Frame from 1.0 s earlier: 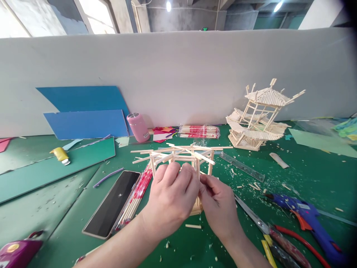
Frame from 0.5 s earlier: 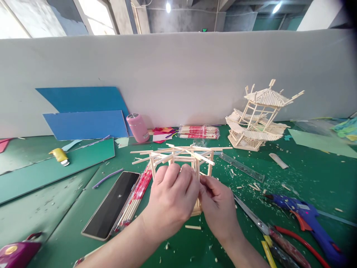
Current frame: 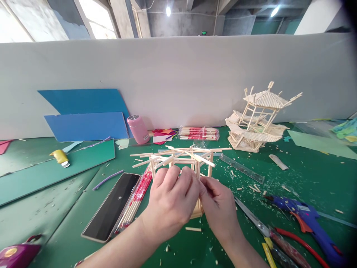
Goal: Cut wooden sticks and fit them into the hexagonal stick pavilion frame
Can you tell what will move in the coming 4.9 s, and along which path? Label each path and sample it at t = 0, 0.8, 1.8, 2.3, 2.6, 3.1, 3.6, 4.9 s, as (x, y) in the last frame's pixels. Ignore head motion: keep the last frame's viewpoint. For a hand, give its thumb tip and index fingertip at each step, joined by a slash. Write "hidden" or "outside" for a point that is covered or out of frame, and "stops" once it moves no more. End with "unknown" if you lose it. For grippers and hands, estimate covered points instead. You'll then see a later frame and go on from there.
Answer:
hexagonal stick pavilion frame: (182, 172) (182, 172) (183, 183) stops
left hand: (192, 184)/(194, 185) (194, 184)/(195, 183) (186, 181)/(189, 187) (193, 187)/(197, 189) (194, 187)/(201, 182) (194, 189)/(201, 183) (194, 189)/(201, 189) (194, 187)/(194, 198)
right hand: (196, 181)/(197, 197) (197, 181)/(197, 196) (206, 196)/(201, 191) (198, 177)/(189, 184) (196, 177)/(187, 179) (196, 178)/(186, 183) (195, 179)/(187, 183) (195, 179)/(189, 180)

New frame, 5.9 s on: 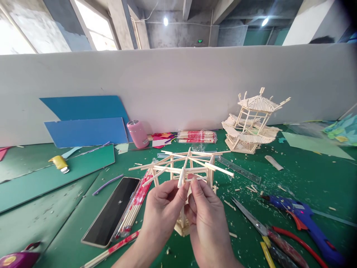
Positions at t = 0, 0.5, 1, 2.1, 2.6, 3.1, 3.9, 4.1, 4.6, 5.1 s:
left hand: (191, 186)/(191, 198) (186, 181)/(186, 193) (182, 178)/(180, 196) (183, 195)/(182, 209) (183, 193)/(182, 207) (182, 192)/(180, 208) (183, 192)/(183, 206) (183, 192)/(183, 209) stops
right hand: (193, 177)/(188, 185) (191, 180)/(183, 182) (206, 184)/(207, 176) (197, 191)/(201, 186) stops

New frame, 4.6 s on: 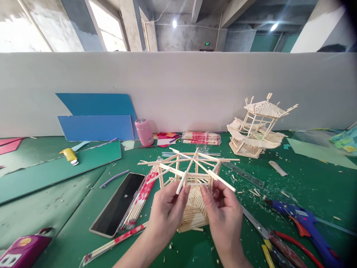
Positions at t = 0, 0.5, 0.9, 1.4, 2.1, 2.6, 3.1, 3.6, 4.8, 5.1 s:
hexagonal stick pavilion frame: (190, 185) (190, 185) (190, 184) (190, 185) (190, 184) (190, 184) (190, 184) (190, 184) (195, 175) (195, 175)
left hand: (190, 188)/(188, 205) (189, 189)/(188, 205) (189, 188)/(188, 205) (189, 188)/(189, 204) (191, 186)/(192, 198) (193, 187)/(194, 194) (191, 185)/(189, 201) (190, 184)/(188, 201) (199, 194)/(199, 205) (201, 195)/(200, 206)
right hand: (203, 188)/(207, 184) (203, 188)/(207, 184) (205, 189)/(207, 185) (206, 188)/(206, 185) (205, 188)/(208, 183) (204, 187)/(207, 182) (204, 185)/(207, 184) (204, 186)/(206, 184) (213, 189)/(214, 187) (214, 190)/(214, 186)

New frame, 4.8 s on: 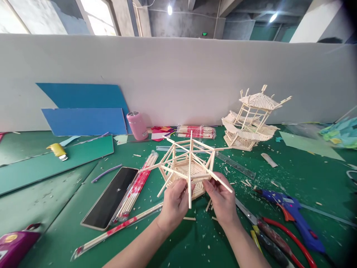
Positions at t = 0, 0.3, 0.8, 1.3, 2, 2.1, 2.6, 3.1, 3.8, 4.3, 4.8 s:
left hand: (191, 186)/(190, 197) (193, 188)/(192, 198) (194, 187)/(192, 197) (196, 188)/(194, 192) (197, 187)/(193, 195) (198, 188)/(193, 196) (197, 188)/(194, 195) (158, 221)/(164, 217) (144, 215)/(145, 222) (165, 187)/(170, 180) (173, 187)/(178, 194)
right hand: (205, 181)/(206, 179) (206, 182)/(206, 178) (208, 183)/(207, 178) (212, 184)/(212, 179) (205, 180)/(199, 186) (206, 180)/(199, 186) (209, 182)/(201, 186) (213, 225)/(208, 214) (210, 226)/(208, 217) (209, 190)/(210, 184) (208, 175)/(205, 168)

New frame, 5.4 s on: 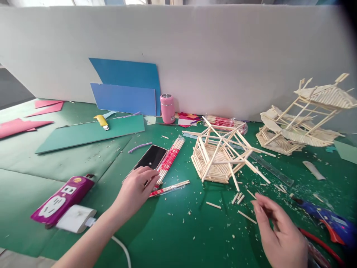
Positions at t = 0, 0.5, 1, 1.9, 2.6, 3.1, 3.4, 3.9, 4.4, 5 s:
short wooden stick: hidden hidden hidden hidden hidden (256, 138) (275, 198) (214, 205) (220, 182) (220, 175)
left hand: (160, 176)/(163, 179) (172, 187)/(170, 194) (167, 185)/(169, 191) (167, 183)/(168, 189) (196, 172)/(196, 178) (203, 181)/(207, 183) (206, 196)/(204, 211) (217, 193)/(216, 200) (223, 182)/(223, 188) (222, 166)/(222, 169)
right hand: (256, 208)/(256, 197) (281, 226)/(282, 215) (252, 213)/(252, 198) (225, 179)/(219, 177) (232, 143)/(230, 139) (251, 138)/(250, 135) (267, 185)/(268, 200) (219, 206)/(221, 221) (223, 180)/(221, 183) (233, 182)/(232, 178)

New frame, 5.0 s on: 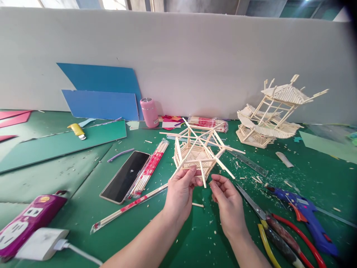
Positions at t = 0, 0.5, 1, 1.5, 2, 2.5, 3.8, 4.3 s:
short wooden stick: (197, 176) (198, 174) (197, 169) (197, 171) (194, 166) (197, 159) (194, 151) (193, 151)
left hand: (199, 167)/(200, 170) (198, 166)/(199, 176) (198, 166)/(198, 176) (197, 171)/(199, 176) (191, 169)/(190, 164) (194, 160)/(194, 162) (195, 155)/(192, 161) (195, 156)/(194, 161)
right hand: (212, 181)/(212, 177) (207, 178)/(202, 175) (200, 169)/(194, 176) (201, 165)/(197, 173) (203, 163)/(198, 169) (206, 155)/(202, 162) (204, 146)/(200, 151) (203, 147)/(199, 149)

